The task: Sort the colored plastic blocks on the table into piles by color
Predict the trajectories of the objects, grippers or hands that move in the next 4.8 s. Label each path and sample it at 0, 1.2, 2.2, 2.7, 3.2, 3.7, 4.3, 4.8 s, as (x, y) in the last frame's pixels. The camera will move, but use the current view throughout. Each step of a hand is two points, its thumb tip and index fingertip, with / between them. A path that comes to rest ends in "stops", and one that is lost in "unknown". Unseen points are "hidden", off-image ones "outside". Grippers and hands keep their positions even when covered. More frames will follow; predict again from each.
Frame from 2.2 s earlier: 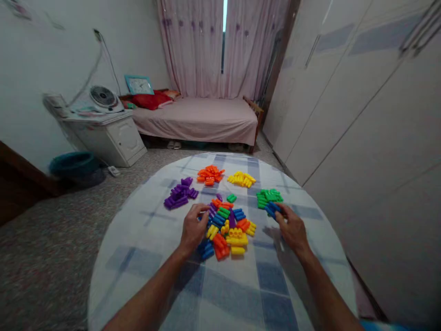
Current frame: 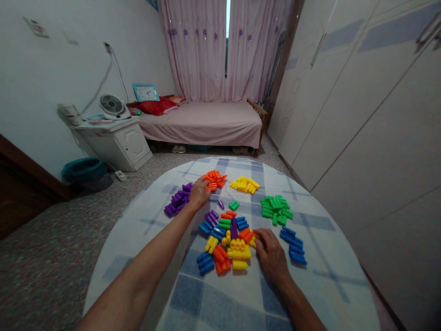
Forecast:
small purple block: (221, 204) (190, 186) (189, 187) (189, 187) hidden hidden hidden hidden
wide purple block: (212, 218) (212, 218) (194, 198) (193, 199) (193, 199) (193, 199) (193, 199) hidden
orange block: (227, 216) (227, 216) (227, 216) (227, 216) (227, 216) (225, 217) (220, 216) (206, 185)
left hand: (209, 190)/(212, 185) (198, 199)/(202, 193) (194, 201)/(194, 195) (181, 192)/(183, 187) (229, 220)/(231, 214) (227, 210)/(225, 213) (222, 221)/(223, 213) (209, 188)/(208, 183)

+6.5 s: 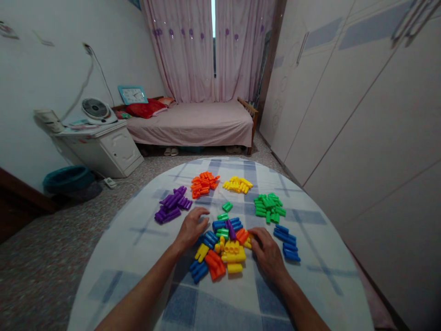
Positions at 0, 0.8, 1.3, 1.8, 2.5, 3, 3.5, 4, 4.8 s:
long purple block: (231, 230) (231, 228) (229, 223) (159, 214) hidden hidden hidden hidden hidden
left hand: (207, 218)/(210, 214) (237, 236)/(229, 228) (227, 232)/(227, 230) (160, 213)/(158, 211) (184, 228)/(186, 220) (195, 233)/(200, 229) (195, 229)/(199, 226) (197, 229)/(202, 229) (198, 230)/(202, 230)
right hand: (253, 239)/(248, 235) (253, 237)/(248, 234) (253, 238)/(248, 235) (254, 237)/(249, 235) (247, 243)/(244, 228) (247, 243)/(241, 231) (253, 238)/(248, 226) (238, 224)/(235, 214) (256, 232)/(252, 220)

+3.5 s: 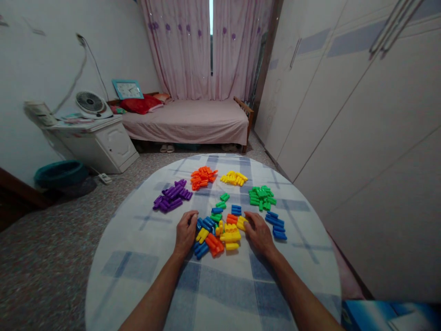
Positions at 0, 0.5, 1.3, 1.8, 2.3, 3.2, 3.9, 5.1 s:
blue three-tube block: (236, 210) (235, 208) hidden hidden (263, 224) stops
green block: (225, 197) (225, 197) (225, 197) (222, 197) (268, 189) hidden hidden hidden
green block: (221, 205) (221, 205) (221, 205) (221, 205) (221, 205) (220, 204) (274, 194) hidden
blue block: (217, 211) (217, 211) (217, 211) (217, 211) (217, 211) (217, 211) (217, 211) (245, 204)
right hand: (247, 222)/(244, 213) (234, 212)/(232, 203) (251, 217)/(247, 207) (226, 202)/(218, 201) (266, 189)/(268, 187) (223, 208)/(216, 203) (273, 196)/(273, 191) (243, 205)/(242, 199)

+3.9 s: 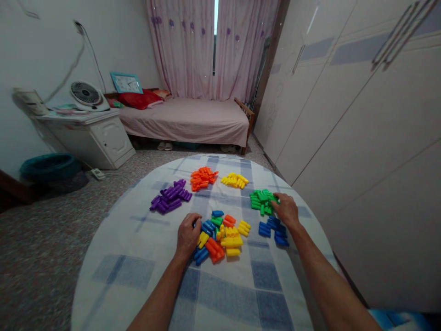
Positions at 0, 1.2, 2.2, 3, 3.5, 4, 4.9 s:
blue block: (218, 213) (248, 208) hidden hidden hidden hidden hidden
blue block: (210, 224) (210, 224) (210, 224) (263, 217) (273, 221) (274, 222) hidden
green block: (217, 221) (217, 221) (217, 221) (217, 221) (217, 221) (216, 220) (268, 205)
right hand: (274, 201)/(274, 195) (245, 209)/(244, 203) (210, 229)/(209, 216) (263, 217)/(262, 212) (270, 221)/(269, 215) (219, 222)/(215, 214) (269, 207)/(269, 204)

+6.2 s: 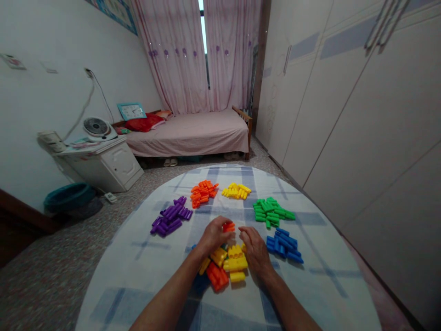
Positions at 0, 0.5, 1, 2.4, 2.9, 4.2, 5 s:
orange three-tube block: (229, 227) (209, 193) (205, 200) hidden hidden hidden hidden
long orange block: (218, 275) (218, 275) (218, 275) (193, 201) (197, 200) hidden hidden
small yellow block: (204, 266) (204, 266) (204, 266) (204, 266) (204, 266) (198, 195) (205, 192)
left hand: (231, 232)/(232, 224) (212, 201)/(215, 198) (215, 229)/(219, 224) (193, 199)/(192, 194) (198, 203)/(201, 197) (197, 194)/(198, 193) (210, 246)/(214, 238)
right hand: (245, 234)/(237, 232) (244, 236)/(238, 232) (244, 237)/(238, 232) (244, 238)/(238, 232) (244, 238)/(238, 232) (243, 237)/(238, 232) (233, 254)/(229, 242)

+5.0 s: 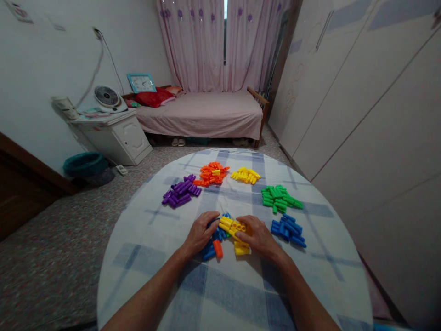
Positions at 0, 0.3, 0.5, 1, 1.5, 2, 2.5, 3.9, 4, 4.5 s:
yellow three-tube block: (238, 226) (238, 223) (244, 210) (243, 183) (244, 184) (244, 184) hidden hidden hidden hidden
yellow three-tube block: hidden hidden (252, 230) (252, 230) (252, 230) (251, 210) (239, 179) (239, 184) stops
long yellow block: (239, 238) (239, 238) (239, 238) (239, 238) (239, 238) (239, 238) (239, 238) (252, 178) (251, 182) (250, 184)
left hand: (218, 221)/(222, 215) (214, 218)/(219, 215) (211, 217)/(218, 217) (211, 216)/(219, 217) (211, 217)/(218, 220) (212, 217)/(218, 220) stops
right hand: (239, 231)/(236, 221) (243, 226)/(237, 222) (247, 211)/(244, 208) (246, 182)/(245, 180) (260, 230)/(247, 220) (256, 213)/(251, 211) (240, 183)/(241, 181) (251, 181)/(256, 178) (250, 181)/(255, 179) (237, 213)/(235, 205)

